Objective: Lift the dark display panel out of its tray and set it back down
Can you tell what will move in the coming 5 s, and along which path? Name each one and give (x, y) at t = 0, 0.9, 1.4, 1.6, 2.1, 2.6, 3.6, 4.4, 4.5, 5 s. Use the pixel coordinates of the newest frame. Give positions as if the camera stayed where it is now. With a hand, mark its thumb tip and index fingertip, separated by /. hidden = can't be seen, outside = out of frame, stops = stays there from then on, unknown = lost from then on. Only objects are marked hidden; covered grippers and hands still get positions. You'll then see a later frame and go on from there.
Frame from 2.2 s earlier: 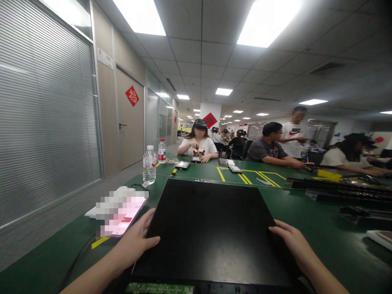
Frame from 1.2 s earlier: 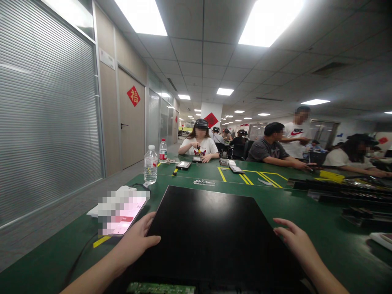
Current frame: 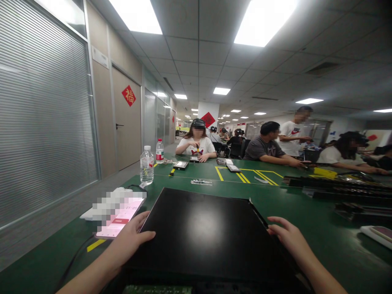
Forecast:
left hand: (158, 230)/(158, 211) (160, 226)/(160, 215) (159, 229)/(159, 211) (158, 229)/(159, 214) (158, 228)/(161, 217) (158, 229)/(160, 216) (158, 228)/(159, 215) (152, 232)/(156, 226) (152, 233)/(156, 227) (153, 236)/(157, 224)
right hand: (271, 225)/(268, 219) (273, 226)/(270, 223) (273, 226)/(270, 223) (272, 227)/(269, 223) (270, 226)/(267, 225) (269, 226)/(266, 226) (274, 229)/(271, 227) (273, 229)/(268, 227) stops

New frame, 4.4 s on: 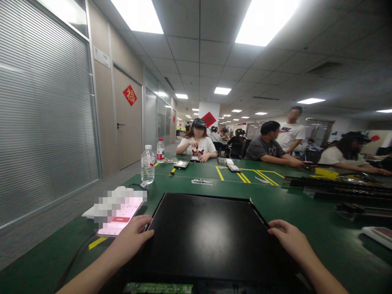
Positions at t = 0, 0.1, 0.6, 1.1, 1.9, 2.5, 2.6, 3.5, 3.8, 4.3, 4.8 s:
left hand: (153, 230)/(157, 225) (153, 231)/(157, 225) (154, 234)/(158, 222) (150, 239)/(158, 224) (141, 234)/(152, 223) (137, 233)/(152, 225) (139, 231)/(153, 224) (154, 227)/(154, 213) (156, 225)/(154, 208) (159, 223)/(154, 207) (157, 226)/(164, 211)

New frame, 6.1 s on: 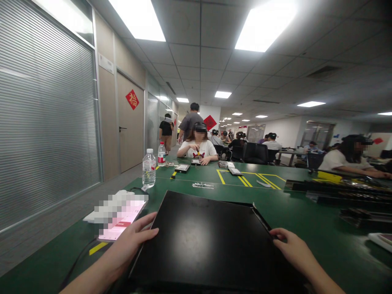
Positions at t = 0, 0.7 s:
right hand: (277, 240)/(270, 234) (276, 230)/(273, 231)

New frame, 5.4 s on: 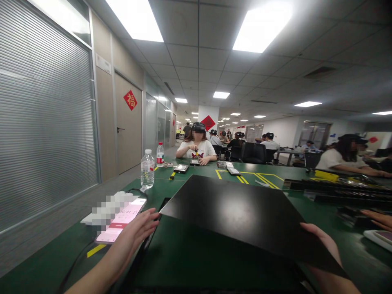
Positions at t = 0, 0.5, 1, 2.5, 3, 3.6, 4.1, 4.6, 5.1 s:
dark display panel: hidden (220, 218) (206, 220) (206, 221) (207, 223) (208, 224) (211, 225) (211, 227) (210, 231)

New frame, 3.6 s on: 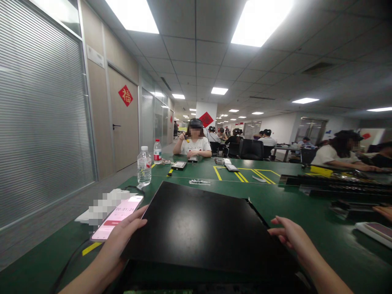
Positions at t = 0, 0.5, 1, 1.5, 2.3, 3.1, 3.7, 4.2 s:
dark display panel: (202, 221) (204, 223) (205, 224) (204, 228) (202, 228) (202, 236) stops
left hand: (149, 218)/(150, 206) (152, 220)/(154, 207) (153, 222)/(155, 210) (152, 227)/(153, 213) (149, 226)/(152, 214) (144, 242)/(150, 231) (146, 241)/(150, 223) (143, 280)/(163, 248)
right hand: (276, 217)/(272, 221) (274, 217)/(271, 223) (271, 220)/(269, 227) (269, 225)/(268, 230) stops

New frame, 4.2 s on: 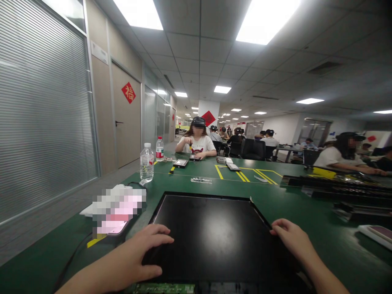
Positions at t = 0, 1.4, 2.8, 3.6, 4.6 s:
left hand: (154, 271)/(173, 242) (139, 279)/(165, 263) (148, 237)/(160, 227) (147, 232)/(161, 217) (155, 219)/(153, 207)

